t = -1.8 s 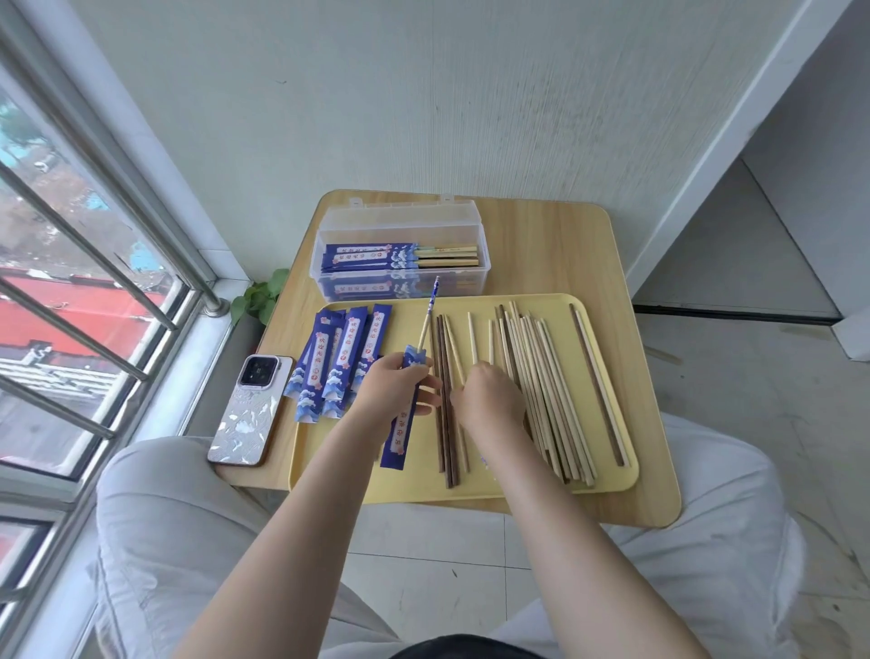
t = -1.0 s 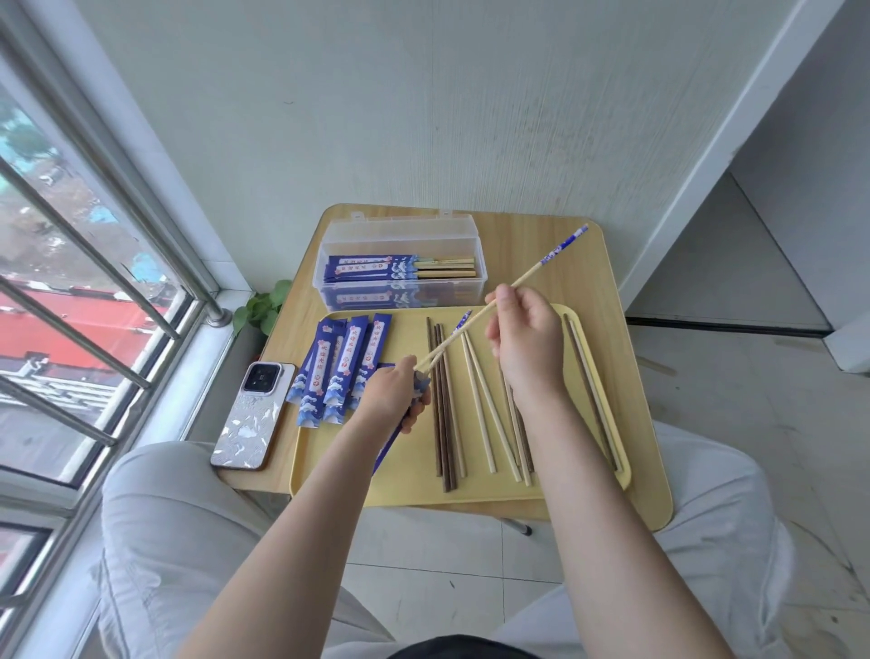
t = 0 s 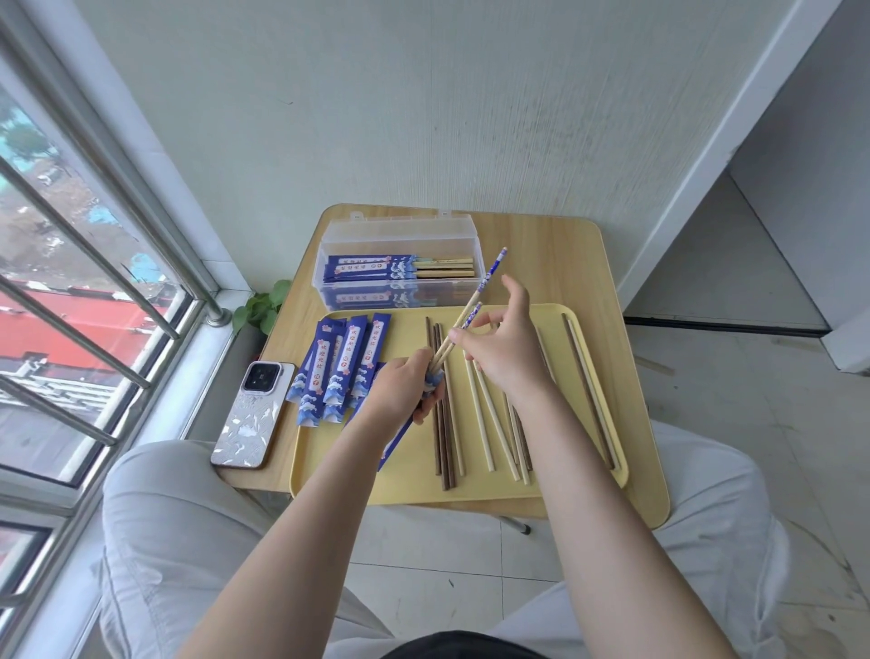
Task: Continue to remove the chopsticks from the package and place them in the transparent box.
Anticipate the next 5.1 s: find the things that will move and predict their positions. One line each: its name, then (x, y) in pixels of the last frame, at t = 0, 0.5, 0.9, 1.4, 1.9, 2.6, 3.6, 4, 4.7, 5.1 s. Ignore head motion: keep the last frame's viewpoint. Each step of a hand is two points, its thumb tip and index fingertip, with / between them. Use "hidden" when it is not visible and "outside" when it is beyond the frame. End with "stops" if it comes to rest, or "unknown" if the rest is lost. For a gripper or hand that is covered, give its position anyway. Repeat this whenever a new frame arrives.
blue paper chopstick sleeve: (405, 423) (394, 396) (374, 313) (372, 264) (367, 275) stops
chopstick with blue patterned end: (435, 368) (417, 357) (403, 305) (402, 262) (401, 275) stops
chopstick with blue patterned end: (451, 340) (421, 350) (403, 303) (402, 260) (401, 272) stops
blue paper chopstick sleeve: hidden hidden hidden hidden hidden (397, 365) (415, 375) (400, 406) (394, 409) (395, 411)
left hand: (429, 355)/(438, 392) (413, 327)/(425, 359) (390, 275)/(387, 302) (395, 285)/(381, 252) (385, 332)/(376, 340) (376, 346)/(373, 329) (441, 379)/(439, 376) (415, 383)/(413, 388) (412, 388)/(405, 396) (413, 389)/(404, 397)
right hand: (451, 329)/(497, 277) (458, 282)/(439, 274) (476, 272)/(458, 272) (471, 244)/(460, 245) (411, 341)/(415, 342) (398, 385)/(416, 377) (454, 361)/(450, 363) (456, 392)/(459, 391) stops

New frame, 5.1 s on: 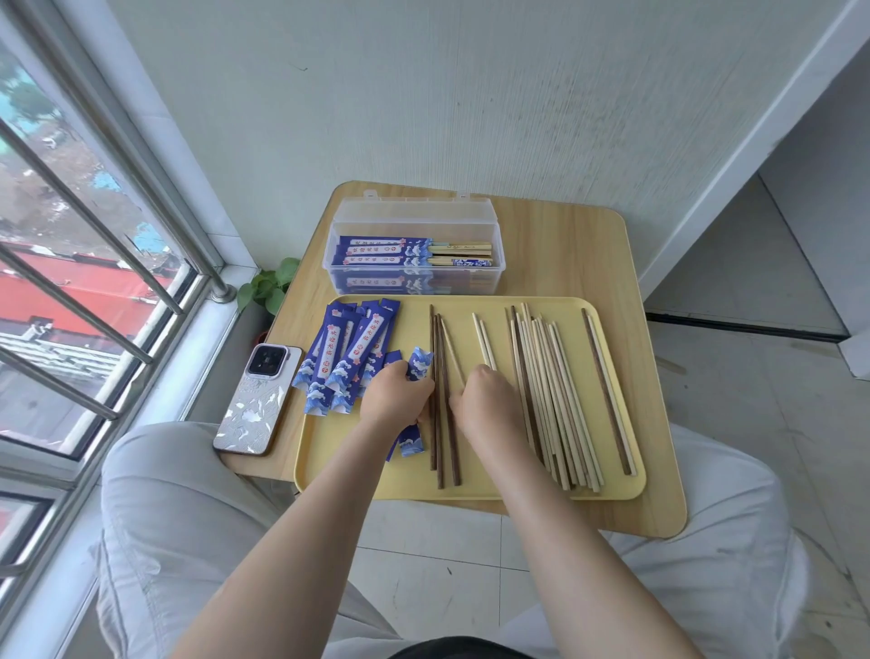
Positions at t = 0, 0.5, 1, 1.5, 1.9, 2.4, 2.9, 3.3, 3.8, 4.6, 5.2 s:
blue paper chopstick sleeve: (404, 404) (399, 395) (404, 389) (412, 381) (416, 383) (409, 388) (409, 393) (401, 385) (398, 389) (407, 378) (399, 336)
tan wooden chopstick: (465, 385) (491, 334) (547, 296) (489, 320) (451, 358) (435, 354) (435, 358) (424, 345) (426, 358) (437, 354) (436, 307)
tan wooden chopstick: hidden hidden hidden hidden hidden (520, 386) (497, 389) (485, 363) (515, 294) (516, 289) (439, 301)
left hand: (424, 382)/(414, 389) (421, 379)/(416, 380) (445, 390)/(425, 395) (461, 373)/(439, 382) (462, 373)/(440, 382) (430, 376)/(426, 382) (436, 376)/(430, 384) (433, 365)/(418, 369) (430, 372)/(420, 376) (450, 367)/(432, 369) (452, 322)/(434, 305)
right hand: (463, 388)/(471, 387) (472, 336)/(465, 327) (552, 296)/(531, 305) (489, 317)/(483, 336) (502, 319)/(530, 288) (529, 389)/(527, 372) (482, 383)/(486, 380) (479, 368)/(476, 356) (521, 285)/(501, 300) (500, 289)/(499, 293) (440, 283)/(501, 248)

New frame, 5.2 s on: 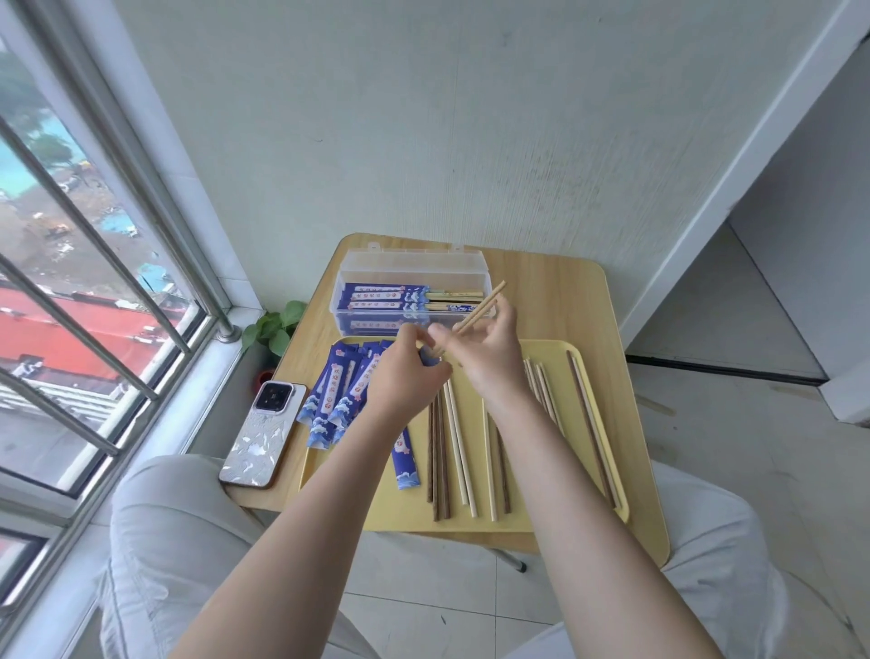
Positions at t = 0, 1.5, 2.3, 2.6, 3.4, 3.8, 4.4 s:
blue paper chopstick sleeve: (398, 372) (384, 297) stops
tan wooden chopstick: (432, 347) (414, 293) hidden hidden hidden hidden hidden
tan wooden chopstick: (435, 341) (413, 289) hidden hidden hidden hidden hidden
blue paper chopstick sleeve: (402, 440) (402, 440) (415, 430) (418, 419) (427, 388) (411, 410) (402, 438)
left hand: (446, 360)/(430, 344) (398, 367)/(391, 370) (426, 418)/(405, 396) (413, 416)/(409, 389) (413, 357)/(400, 316) (429, 408)/(422, 414) (417, 414)/(419, 420)
right hand: (436, 325)/(489, 295) (425, 386)/(428, 390) (442, 431)/(446, 430) (446, 425)/(449, 426) (458, 386)/(453, 376) (471, 393)/(466, 386) (455, 422)/(468, 428)

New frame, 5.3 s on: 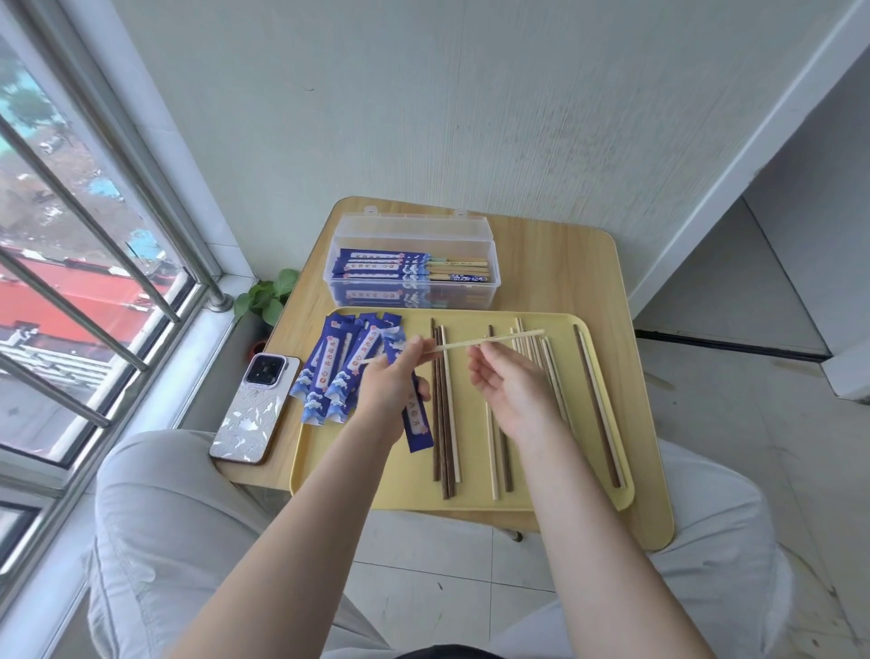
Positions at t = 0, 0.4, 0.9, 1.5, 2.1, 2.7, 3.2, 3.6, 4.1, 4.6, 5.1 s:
blue paper chopstick sleeve: (406, 390) (399, 414) (404, 409) (403, 403) (401, 419) (423, 404) (435, 394) (398, 418) (407, 404) (404, 388) (385, 291)
pale bamboo chopstick: (455, 347) (524, 336) (524, 340) (433, 376) (416, 370) (423, 347) (425, 342) (426, 383) (438, 382) (434, 361) (418, 282)
pale bamboo chopstick: (451, 405) (451, 405) (451, 405) (451, 405) (457, 405) (437, 374) (455, 354) (524, 341) (473, 360) (435, 364) (419, 286)
left hand: (418, 338)/(431, 348) (460, 388)/(421, 405) (439, 411)/(418, 415) (446, 392)/(416, 404) (417, 379)/(413, 389) (425, 356)/(439, 365) (429, 350)/(442, 357) (412, 386)/(426, 406) (425, 384)/(436, 404) (421, 363)/(428, 374) (405, 273)/(405, 291)
right hand: (478, 350)/(475, 346) (530, 330)/(506, 333) (533, 330)/(507, 336) (466, 344)/(444, 354) (460, 396)/(466, 391) (447, 392)/(444, 388) (468, 353)/(461, 352) (548, 329)/(530, 334) (481, 342)/(487, 327) (439, 350)/(447, 358) (496, 263)/(487, 258)

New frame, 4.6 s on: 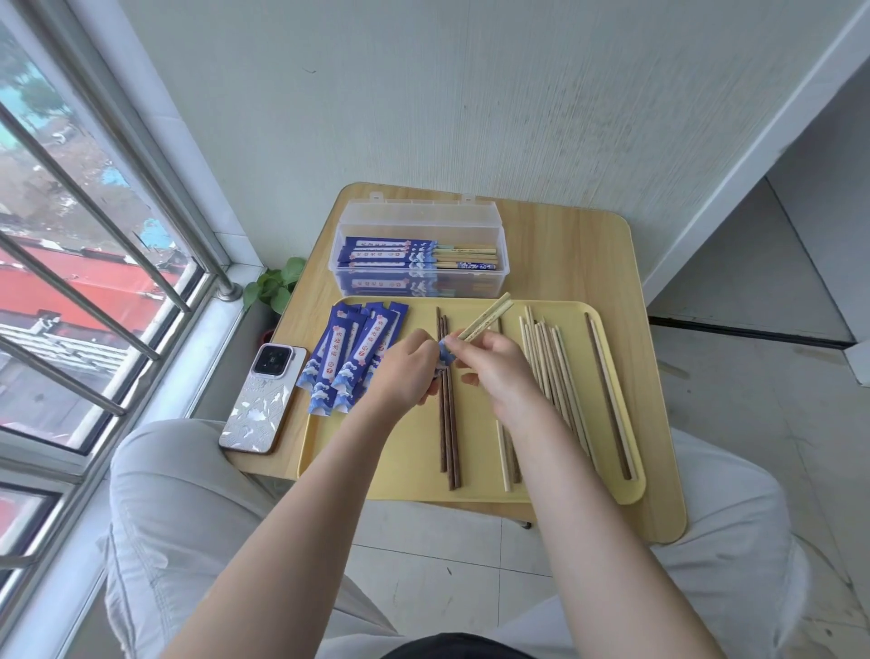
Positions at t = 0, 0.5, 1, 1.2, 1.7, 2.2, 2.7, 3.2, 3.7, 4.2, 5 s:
blue paper chopstick sleeve: (411, 376) (391, 278) (392, 237) stops
pale bamboo chopstick: (440, 349) (424, 269) (426, 234) (424, 243) stops
pale bamboo chopstick: (442, 352) (425, 272) (426, 237) (424, 245) stops
blue paper chopstick sleeve: hidden hidden hidden hidden (357, 349) (384, 360) (399, 328) (427, 324) (438, 363) (422, 375) (402, 341)
pale bamboo chopstick: (499, 412) (499, 412) (499, 412) (499, 412) (499, 412) (499, 412) (499, 412) (499, 412) (499, 412) (486, 404) (425, 336)
left hand: (427, 352)/(435, 362) (411, 260)/(410, 278) (417, 257)/(403, 235) (417, 252)/(403, 240) (382, 335)/(381, 325) (397, 350)/(391, 334) (392, 325)/(379, 314) (414, 316)/(403, 325) (463, 372)/(455, 360) (444, 359)/(438, 381) (411, 311)/(423, 317)
right hand: (445, 338)/(453, 346) (504, 248)/(495, 242) (498, 235)/(496, 227) (507, 230)/(495, 212) (449, 316)/(464, 306) (438, 368)/(448, 370) (399, 349)/(420, 338) (476, 331)/(474, 331) (487, 337)/(478, 349) (485, 382)/(495, 382) (493, 364)/(489, 358)

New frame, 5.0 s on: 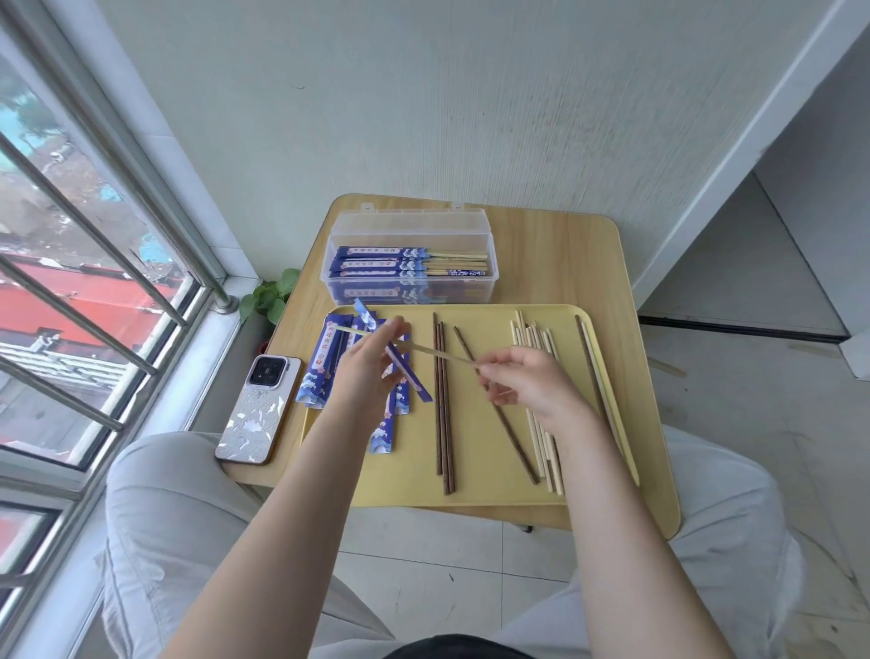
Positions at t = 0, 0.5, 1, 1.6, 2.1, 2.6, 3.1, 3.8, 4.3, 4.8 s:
blue paper chopstick sleeve: (393, 352) (410, 364) (396, 378) (418, 382) (430, 404) (433, 407) (433, 407) (427, 404) (432, 408) (431, 389)
pale bamboo chopstick: (415, 347) (517, 329) (538, 315) (453, 357) (446, 362) (452, 367) (453, 367) (448, 362) (456, 372) (444, 340)
pale bamboo chopstick: hidden hidden hidden hidden hidden hidden (543, 407) (477, 401) (500, 382) (504, 365)
bunch of bamboo chopsticks: (546, 401) (546, 401) (546, 401) (546, 401) (544, 393) (519, 404) (509, 405) (482, 406) stops
left hand: (401, 322)/(413, 328) (429, 360)/(428, 360) (412, 378)/(409, 378) (441, 380)/(426, 386) (453, 383)/(443, 391) (455, 385)/(443, 396) (460, 386)/(447, 397) (457, 380)/(454, 381) (466, 389)/(457, 393) (456, 360)/(451, 374)
right hand: (483, 372)/(479, 366) (519, 328)/(514, 327) (548, 314)/(538, 313) (499, 324)/(523, 309) (519, 383)/(540, 368) (558, 377)/(595, 366) (538, 380)/(559, 372) (482, 381)/(493, 368) (505, 385)/(507, 379) (506, 357)/(493, 352)

